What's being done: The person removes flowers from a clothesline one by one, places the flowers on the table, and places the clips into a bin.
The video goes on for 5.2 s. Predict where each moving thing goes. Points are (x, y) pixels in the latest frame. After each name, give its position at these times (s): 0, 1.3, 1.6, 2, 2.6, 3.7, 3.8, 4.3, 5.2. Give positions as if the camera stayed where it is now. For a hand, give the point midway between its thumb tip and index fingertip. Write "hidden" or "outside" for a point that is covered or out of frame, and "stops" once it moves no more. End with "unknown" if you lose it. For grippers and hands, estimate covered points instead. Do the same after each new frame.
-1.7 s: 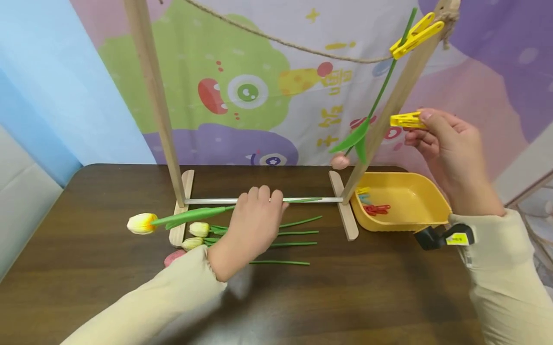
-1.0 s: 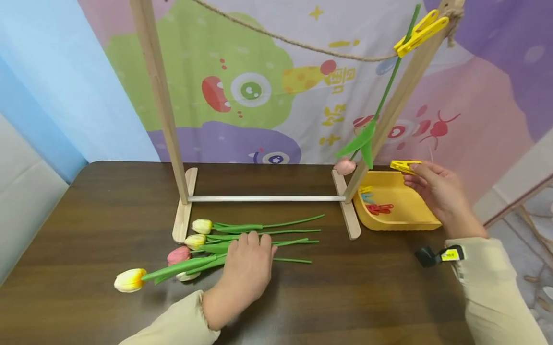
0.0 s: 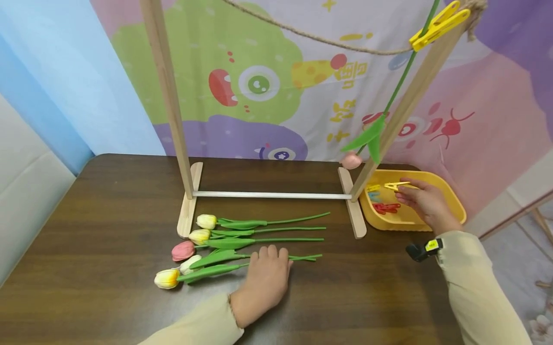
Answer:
yellow tulip: (235, 266) (236, 278) (236, 280) (237, 277) (236, 277) (241, 279) stops
yellow clothespin: (397, 186) (391, 197) (391, 197) (390, 198) stops
left hand: (283, 258) (277, 262) (277, 262) (281, 263) (278, 263) (271, 252) (271, 248) (282, 219) (308, 171)
right hand: (390, 182) (386, 193) (386, 194) (386, 195) (386, 198) (382, 186) (380, 185) (388, 161) (429, 99)

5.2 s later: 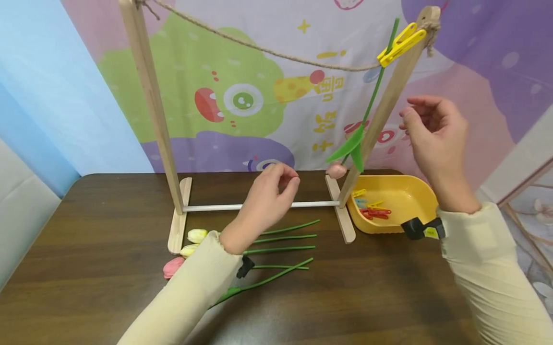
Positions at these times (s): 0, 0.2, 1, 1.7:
left hand: (293, 179) (293, 176) (303, 153) unknown
right hand: (398, 108) (402, 101) (418, 58) unknown

